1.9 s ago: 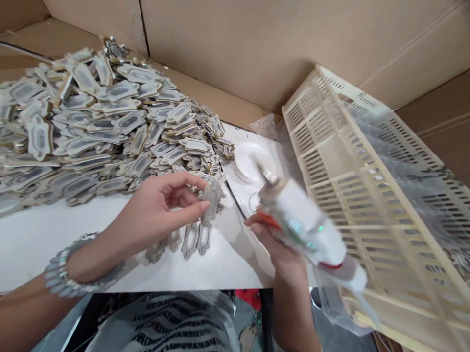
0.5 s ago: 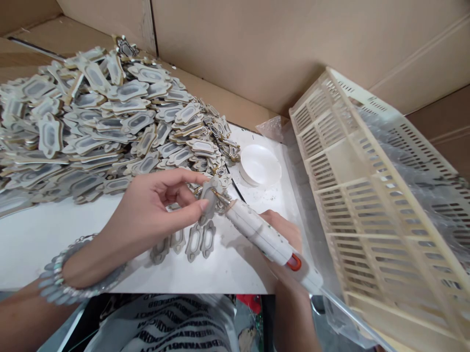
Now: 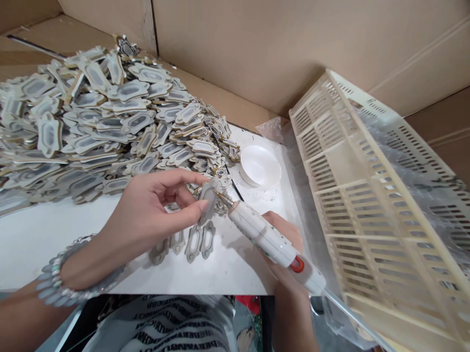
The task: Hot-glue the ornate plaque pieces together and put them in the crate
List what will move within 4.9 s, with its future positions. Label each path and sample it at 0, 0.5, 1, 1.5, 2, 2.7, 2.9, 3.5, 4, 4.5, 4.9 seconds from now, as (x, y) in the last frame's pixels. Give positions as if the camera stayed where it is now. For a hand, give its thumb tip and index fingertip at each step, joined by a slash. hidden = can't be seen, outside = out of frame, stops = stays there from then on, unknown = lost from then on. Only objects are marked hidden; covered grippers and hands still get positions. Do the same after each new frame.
white hot glue gun: (267, 241) (272, 240) (269, 254) (261, 250) (263, 247) (266, 244) (278, 226) (300, 212) (300, 212) (307, 209) (294, 206)
ornate gray plaque piece: (208, 201) (209, 201) (200, 189) (204, 191) (205, 192) (201, 184) (200, 182) (217, 177) stops
ornate gray plaque piece: (207, 240) (207, 240) (207, 240) (207, 240) (207, 240) (207, 240) (207, 240) (207, 240) (207, 240) (215, 237) (247, 233)
left hand: (205, 201)/(211, 185) (206, 201)/(211, 187) (197, 190)/(200, 175) (198, 193)/(199, 175) (198, 196)/(199, 183) (196, 189)/(194, 171) (197, 183)/(197, 166) (218, 171)/(219, 174) (191, 245)/(197, 220) (206, 249)/(211, 231) (239, 244)/(244, 229)
right hand: (253, 232)/(250, 238) (252, 228)/(247, 231) (253, 238)/(240, 236) (248, 236)/(237, 236) (249, 235)/(244, 243) (251, 237)/(258, 249) (255, 223)/(266, 235) (273, 209)/(274, 211) (272, 210)/(273, 213) (273, 210)/(268, 214) (257, 217)/(256, 207)

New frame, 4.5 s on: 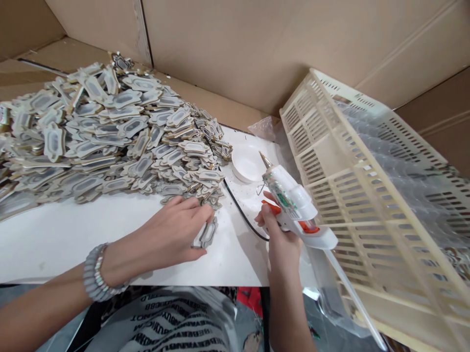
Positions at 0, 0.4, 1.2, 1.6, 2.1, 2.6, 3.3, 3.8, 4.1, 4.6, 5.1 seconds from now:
white hot glue gun: (293, 200) (281, 198) (286, 201) (266, 227) (259, 226) (258, 225) (264, 228) (247, 232) (248, 231) (248, 229) (275, 216)
ornate gray plaque piece: (209, 232) (237, 224) (237, 222) (205, 184) (205, 187) (205, 187) (200, 183) (198, 174) stops
left hand: (201, 244)/(205, 226) (230, 236)/(232, 220) (237, 223)/(239, 213) (204, 185)/(203, 170) (206, 188)/(205, 175) (207, 188)/(206, 176) (203, 181)/(202, 172) (197, 177)/(198, 163) (197, 177)/(199, 162) (194, 173)/(195, 158) (195, 179)/(200, 168)
right hand: (261, 202)/(259, 208) (246, 210)/(247, 201) (249, 211)/(249, 207) (244, 221)/(244, 221) (244, 223)/(239, 225) (244, 224)/(242, 228) (246, 223)/(243, 228) (238, 230)/(232, 230) (237, 231)/(233, 229) (243, 226)/(234, 226) (257, 209)/(258, 216)

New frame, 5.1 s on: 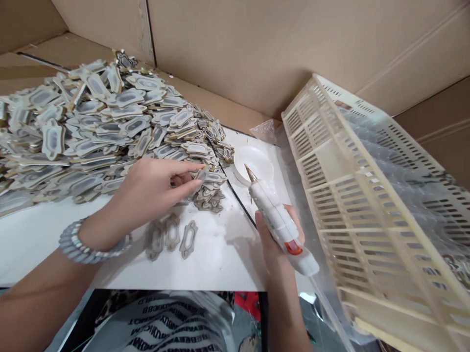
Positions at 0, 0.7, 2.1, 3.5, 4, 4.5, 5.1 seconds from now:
white hot glue gun: (278, 220) (275, 218) (247, 235) (252, 230) (242, 240) (236, 240) (237, 240)
ornate gray plaque piece: (172, 232) (172, 232) (201, 196) (205, 201) (195, 179) stops
left hand: (198, 181)/(203, 170) (173, 206)/(170, 201) (206, 194)/(207, 176) (210, 203)/(213, 181) (200, 178)/(203, 159) (202, 182)/(206, 165) (200, 183)/(202, 164)
right hand: (259, 213)/(260, 219) (258, 214)/(259, 219) (246, 225)/(235, 228) (249, 222)/(242, 225) (244, 228)/(232, 231) (243, 228)/(232, 233) (245, 228)/(235, 234)

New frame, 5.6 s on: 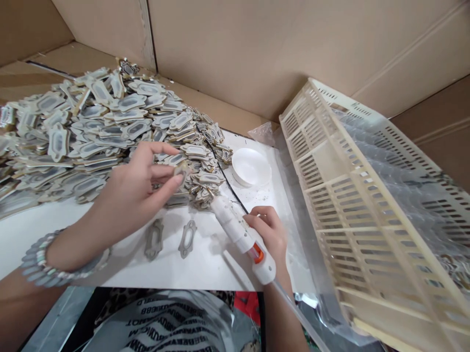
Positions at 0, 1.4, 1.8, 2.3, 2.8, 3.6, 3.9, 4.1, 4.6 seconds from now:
white hot glue gun: (240, 233) (248, 232) (252, 229) (251, 229) (231, 243) (232, 243) (233, 243) (232, 243) (233, 249)
ornate gray plaque piece: (154, 240) (156, 236) (173, 216) (177, 200) (185, 197) (182, 196) (181, 197) (182, 197) (176, 192)
left hand: (180, 178)/(178, 158) (157, 254)/(156, 223) (177, 235)/(175, 193) (178, 199)/(180, 179) (191, 199)/(192, 183) (191, 199)/(191, 183) (191, 198)/(193, 184) (190, 197)/(193, 184) (184, 187)/(172, 184)
right hand: (248, 222)/(236, 224) (250, 225)/(239, 223) (252, 222)/(241, 223) (251, 224)/(239, 224) (240, 226)/(229, 230) (237, 225)/(229, 231) (240, 225)/(230, 231) (240, 225)/(231, 230) (240, 230)/(228, 235)

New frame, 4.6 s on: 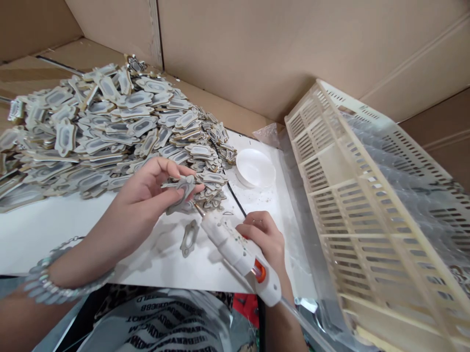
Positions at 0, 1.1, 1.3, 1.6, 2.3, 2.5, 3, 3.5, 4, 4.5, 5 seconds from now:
white hot glue gun: (235, 250) (229, 256) (227, 256) (228, 244) (245, 238) (244, 237) (246, 238) (246, 237) (269, 227) (245, 242) (236, 245)
ornate gray plaque piece: (189, 238) (189, 238) (189, 238) (189, 238) (189, 238) (189, 238) (189, 238) (188, 238) (196, 212) (191, 200) (191, 198)
left hand: (188, 186)/(176, 182) (193, 192)/(175, 190) (192, 190)/(176, 190) (184, 186)/(171, 184) (148, 173)/(149, 156) (144, 176)/(156, 159) (154, 200)/(160, 188) (182, 254)/(192, 225) (201, 228)/(198, 190) (193, 194)/(188, 181) (193, 196)/(189, 180)
right hand: (242, 231)/(230, 236) (232, 234)/(225, 241) (232, 234)/(224, 239) (235, 227)/(230, 233) (251, 225)/(241, 229) (251, 226)/(240, 229) (253, 222)/(243, 229) (253, 226)/(239, 228) (253, 224)/(247, 227) (243, 231)/(233, 230) (239, 233)/(229, 234)

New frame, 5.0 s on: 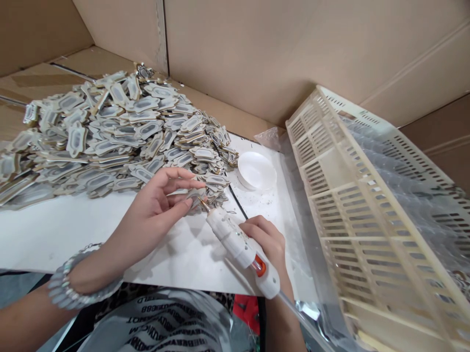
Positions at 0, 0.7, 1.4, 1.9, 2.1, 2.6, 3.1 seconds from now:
white hot glue gun: (238, 245) (236, 243) (243, 240) (231, 252) (229, 254) stops
right hand: (240, 234)/(231, 234) (242, 232)/(232, 232) (246, 230)/(235, 230) (233, 239)/(228, 240) (232, 237)/(225, 240) stops

